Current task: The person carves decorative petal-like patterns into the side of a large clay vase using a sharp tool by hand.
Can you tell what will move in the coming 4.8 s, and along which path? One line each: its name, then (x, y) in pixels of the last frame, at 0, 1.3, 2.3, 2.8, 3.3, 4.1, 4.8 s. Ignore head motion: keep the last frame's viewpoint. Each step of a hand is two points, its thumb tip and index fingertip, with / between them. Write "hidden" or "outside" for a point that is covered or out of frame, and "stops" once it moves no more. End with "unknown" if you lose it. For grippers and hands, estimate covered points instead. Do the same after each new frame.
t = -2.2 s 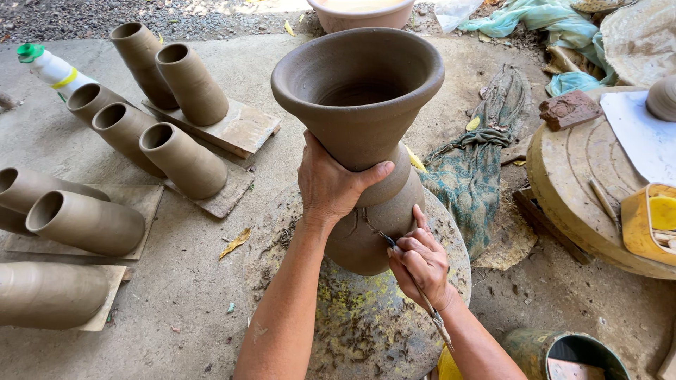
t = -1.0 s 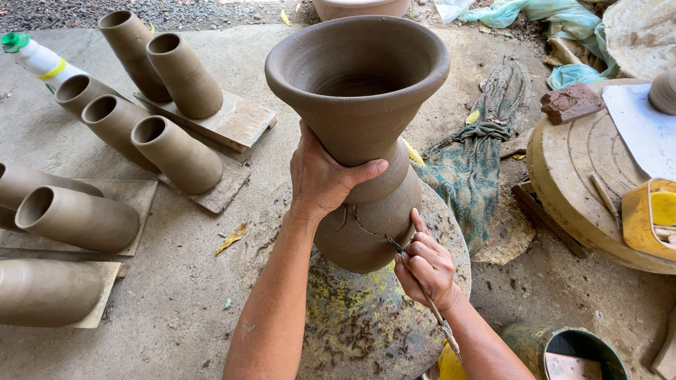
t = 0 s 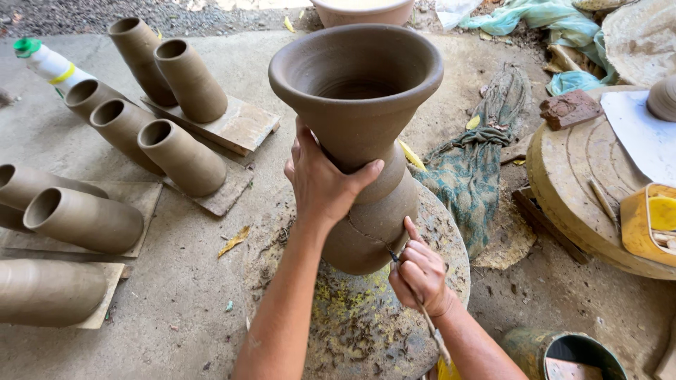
large flared clay vase: (360, 151) (347, 155) (353, 148) (353, 143) (352, 144) (351, 187) (354, 182)
thin carving tool: (421, 306) (431, 239) (429, 282) (417, 294) (413, 296) (451, 265) (443, 296)
left hand: (386, 167)/(314, 107) (373, 175)/(319, 125) (381, 152)/(316, 122) (382, 148)/(318, 119) (382, 148)/(316, 118) (383, 226)/(343, 190) (383, 226)/(353, 193)
right hand: (401, 259)/(412, 278) (398, 208)/(406, 216) (400, 236)/(409, 250) (391, 247)/(402, 262) (391, 252)/(400, 267) (408, 237)/(415, 241) (412, 254)/(419, 269)

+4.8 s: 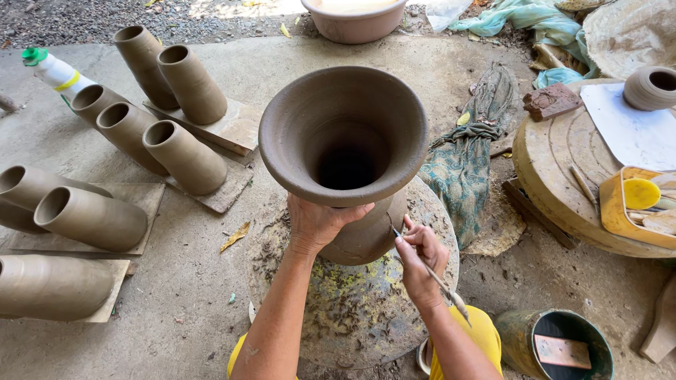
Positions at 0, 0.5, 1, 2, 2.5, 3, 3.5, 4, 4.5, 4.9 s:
large flared clay vase: (349, 167) (350, 170) (355, 173) (352, 174) (365, 176) (359, 158) (358, 153) (355, 150) (348, 147) (339, 146)
thin carving tool: (431, 273) (435, 314) (472, 307) (453, 283) (423, 306) (399, 270) (399, 261) (393, 262) (402, 267) (410, 267)
left hand: (375, 205)/(348, 178) (369, 216)/(348, 185) (412, 280)/(384, 258) (394, 261)/(363, 242) (399, 207)/(364, 169) (386, 170)/(320, 121) (385, 162)/(310, 117) (385, 156)/(303, 121) (376, 150)/(298, 121) (365, 148)/(293, 119)
right hand: (403, 236)/(409, 249) (407, 270)/(406, 275) (452, 263)/(446, 257) (444, 248)/(431, 232) (394, 264)/(399, 265) (377, 228)/(380, 230) (377, 217)/(380, 219) (376, 220)/(378, 224) (378, 228)/(383, 235) (378, 230)/(385, 235)

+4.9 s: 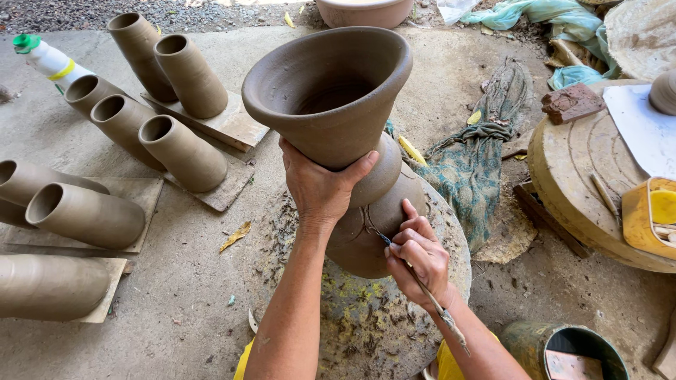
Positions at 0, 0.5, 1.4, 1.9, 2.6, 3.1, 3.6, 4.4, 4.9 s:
thin carving tool: (425, 290) (432, 287) (436, 298) (440, 301) (464, 254) (441, 230) (442, 236) (443, 268) (437, 289)
left hand: (376, 156)/(295, 122) (371, 154)/(296, 115) (362, 159)/(305, 113) (363, 164)/(308, 111) (368, 163)/(315, 119) (370, 166)/(314, 123) (370, 167)/(316, 120) (375, 164)/(312, 123) (372, 161)/(309, 126)
right hand: (388, 247)/(397, 254) (394, 248)/(402, 254) (397, 256)/(408, 267) (403, 259)/(416, 274) (414, 217)/(419, 225) (402, 203)/(405, 203) (406, 208)/(415, 215) (413, 226)/(419, 236) (405, 245)/(413, 257)

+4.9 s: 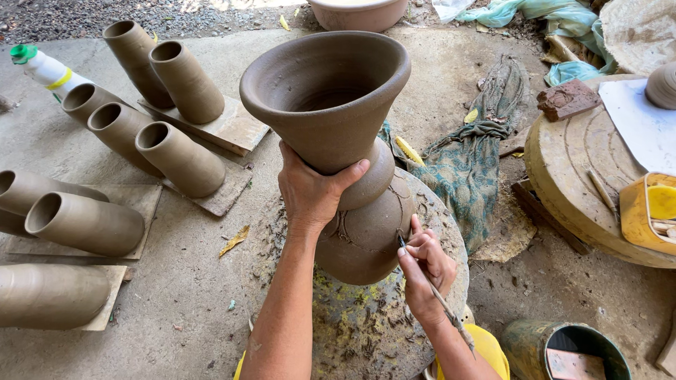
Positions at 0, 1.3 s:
thin carving tool: (435, 290) (428, 258)
right hand: (403, 247)/(410, 259) (393, 219)/(397, 224)

